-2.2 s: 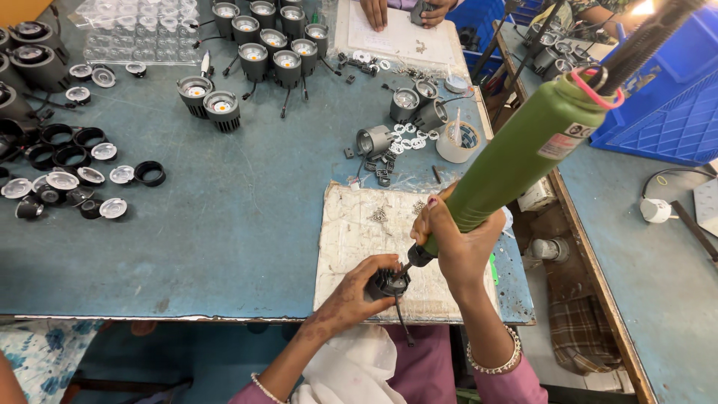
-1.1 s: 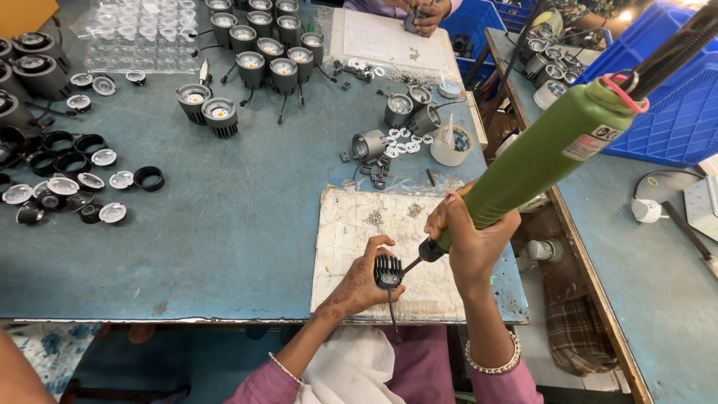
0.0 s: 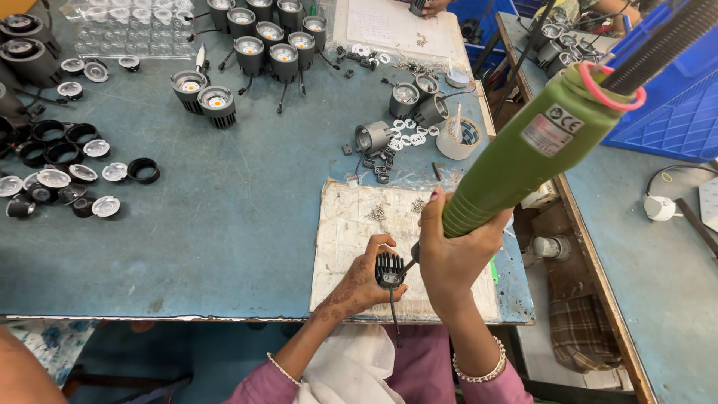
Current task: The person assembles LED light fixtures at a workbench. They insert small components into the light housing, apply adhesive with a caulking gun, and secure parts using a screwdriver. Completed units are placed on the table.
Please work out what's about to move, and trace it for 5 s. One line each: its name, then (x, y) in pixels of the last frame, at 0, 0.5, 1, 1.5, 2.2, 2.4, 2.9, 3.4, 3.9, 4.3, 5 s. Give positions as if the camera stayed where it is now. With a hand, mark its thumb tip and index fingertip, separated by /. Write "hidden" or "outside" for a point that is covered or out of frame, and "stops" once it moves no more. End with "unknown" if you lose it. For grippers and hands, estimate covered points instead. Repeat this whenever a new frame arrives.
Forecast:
green electric screwdriver: (518, 159) (518, 166) (572, 166) outside stops
grey finned light housing with cable: (389, 270) (389, 272) (384, 260) (287, 220) (215, 186) (194, 176) stops
grey finned light housing with cable: (371, 137) (371, 137) (371, 137) (371, 137) (371, 137) (371, 137) (358, 123) (389, 257) (369, 263) (357, 252) (391, 277)
left hand: (405, 293)/(394, 244) (403, 294)/(393, 247) (403, 272)/(383, 229) (306, 195)/(281, 176) (256, 153)/(225, 112) (371, 140)/(343, 94) (383, 129)/(361, 99) (390, 281)/(369, 215) (383, 278)/(379, 243) (376, 259)/(364, 237) (413, 291)/(385, 257)
right hand: (436, 193)/(477, 184) (424, 207)/(462, 195) (460, 168)/(488, 159) (427, 229)/(455, 208) (393, 265)/(391, 256) (392, 268)/(390, 258) (401, 207)/(404, 190) (370, 282)/(396, 238) (368, 295)/(388, 255) (386, 295)/(389, 290) (386, 295)/(393, 278)

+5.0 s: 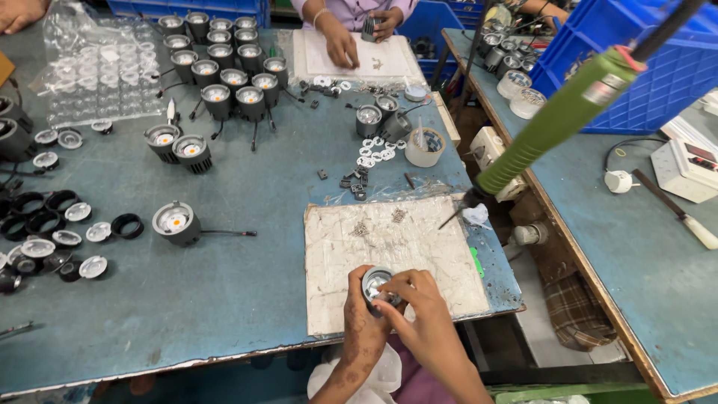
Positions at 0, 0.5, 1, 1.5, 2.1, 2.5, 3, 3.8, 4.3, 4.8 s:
white plastic LED holder ring: hidden hidden hidden hidden hidden hidden hidden (365, 155) (355, 169) (385, 283)
left hand: (405, 299)/(373, 270) (406, 306)/(379, 272) (403, 307)/(384, 264) (379, 282)/(369, 261) (372, 288)/(376, 283) (370, 288)/(367, 285) (369, 288)/(372, 293) (367, 283)/(372, 290) (369, 284)/(378, 287) (374, 292)/(381, 292)
right hand: (378, 306)/(382, 289) (406, 294)/(394, 288) (397, 277)/(393, 258) (389, 286)/(389, 261) (392, 286)/(390, 280) (379, 289)/(382, 285) (376, 172)/(373, 162) (354, 161)/(351, 157) (353, 175)/(354, 150) (391, 298)/(395, 256)

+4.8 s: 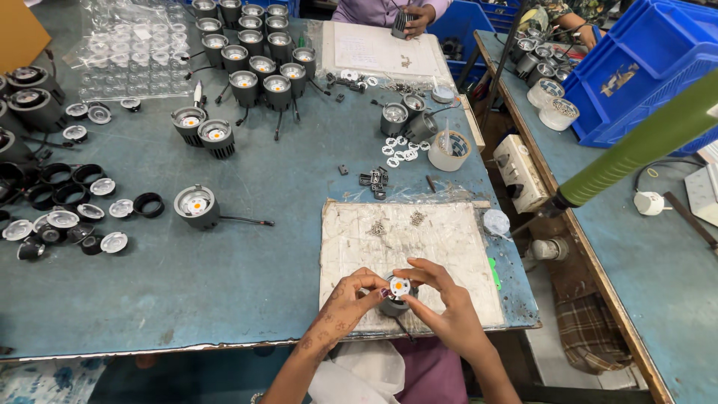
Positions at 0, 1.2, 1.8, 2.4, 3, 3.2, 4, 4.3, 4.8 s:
left hand: (387, 293)/(393, 294) (388, 295)/(386, 287) (385, 292)/(387, 289) (394, 298)/(391, 289) (395, 287)/(397, 285) (398, 286)/(401, 282) (402, 286)/(404, 279) (397, 284)/(397, 274) (389, 289)/(391, 284)
right hand: (404, 302)/(412, 259) (408, 298)/(403, 286) (407, 298)/(408, 296) (420, 299)/(417, 296) (416, 305)/(410, 290) (415, 293)/(415, 282) (412, 287)/(413, 280) (414, 282)/(411, 277) (506, 248)/(517, 236)

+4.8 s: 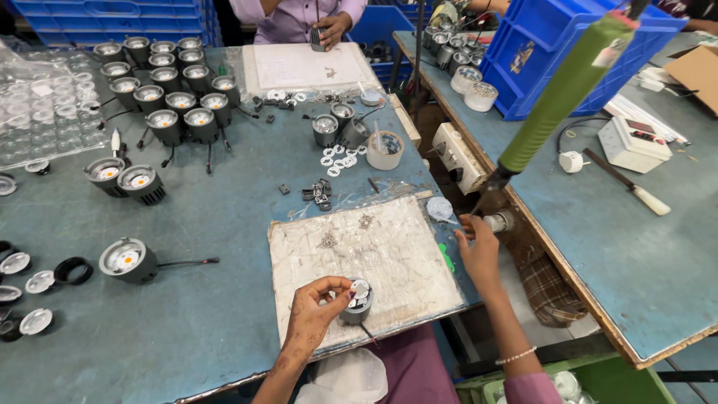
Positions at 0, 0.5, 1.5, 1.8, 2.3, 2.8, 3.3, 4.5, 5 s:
small paste applicator stick: (453, 222) (449, 216) (451, 217) (450, 217) (449, 216) (449, 217) (438, 231) (380, 308) (377, 308)
right hand: (457, 230)/(463, 217) (452, 218)/(452, 215) (459, 213)/(460, 211) (457, 217)/(453, 215) (455, 217)/(455, 214) (450, 215)/(448, 215) (448, 233)/(442, 235) (386, 322)/(388, 315) (386, 330)/(384, 317)

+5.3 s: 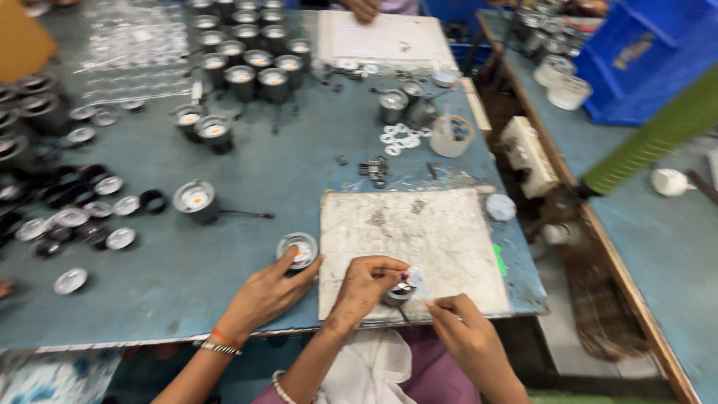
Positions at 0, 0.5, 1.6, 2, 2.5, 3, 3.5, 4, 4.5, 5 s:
small paste applicator stick: (426, 295) (435, 292) (439, 284) (435, 289) (435, 290) (457, 281) (513, 216) hidden hidden hidden
right hand: (433, 320)/(430, 303) (447, 311)/(446, 299) (457, 295)/(456, 287) (452, 299)/(448, 291) (448, 297)/(446, 294) (475, 291)/(471, 286) (520, 216)/(522, 210) (425, 283)/(415, 272) (423, 279)/(415, 271) (416, 276)/(407, 272)

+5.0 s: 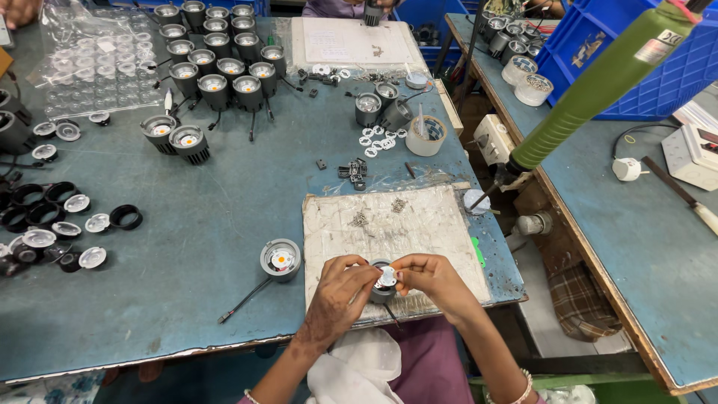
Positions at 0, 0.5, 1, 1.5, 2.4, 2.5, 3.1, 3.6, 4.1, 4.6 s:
grey finned light housing with cable: (381, 285) (381, 285) (381, 285) (381, 285) (381, 283) (384, 290) (382, 309) stops
white plastic LED holder ring: (386, 276) (385, 276) (385, 278) (384, 274) (390, 281) (395, 289) (383, 307) (377, 302) stops
left hand: (373, 285)/(378, 272) (372, 286)/(374, 278) (377, 289)/(375, 279) (375, 276)/(373, 273) (402, 303)/(365, 253) (401, 310)/(367, 262) (402, 330)/(369, 287) (385, 332)/(373, 300) (385, 336)/(372, 294) (378, 341)/(380, 304)
right hand: (398, 274)/(389, 271) (398, 274)/(394, 271) (397, 282)/(395, 275) (395, 280)/(393, 272) (401, 282)/(398, 278) (405, 290)/(402, 285) (394, 307)/(393, 300) (388, 303)/(389, 297) (388, 304)/(386, 301) (378, 337)/(377, 289)

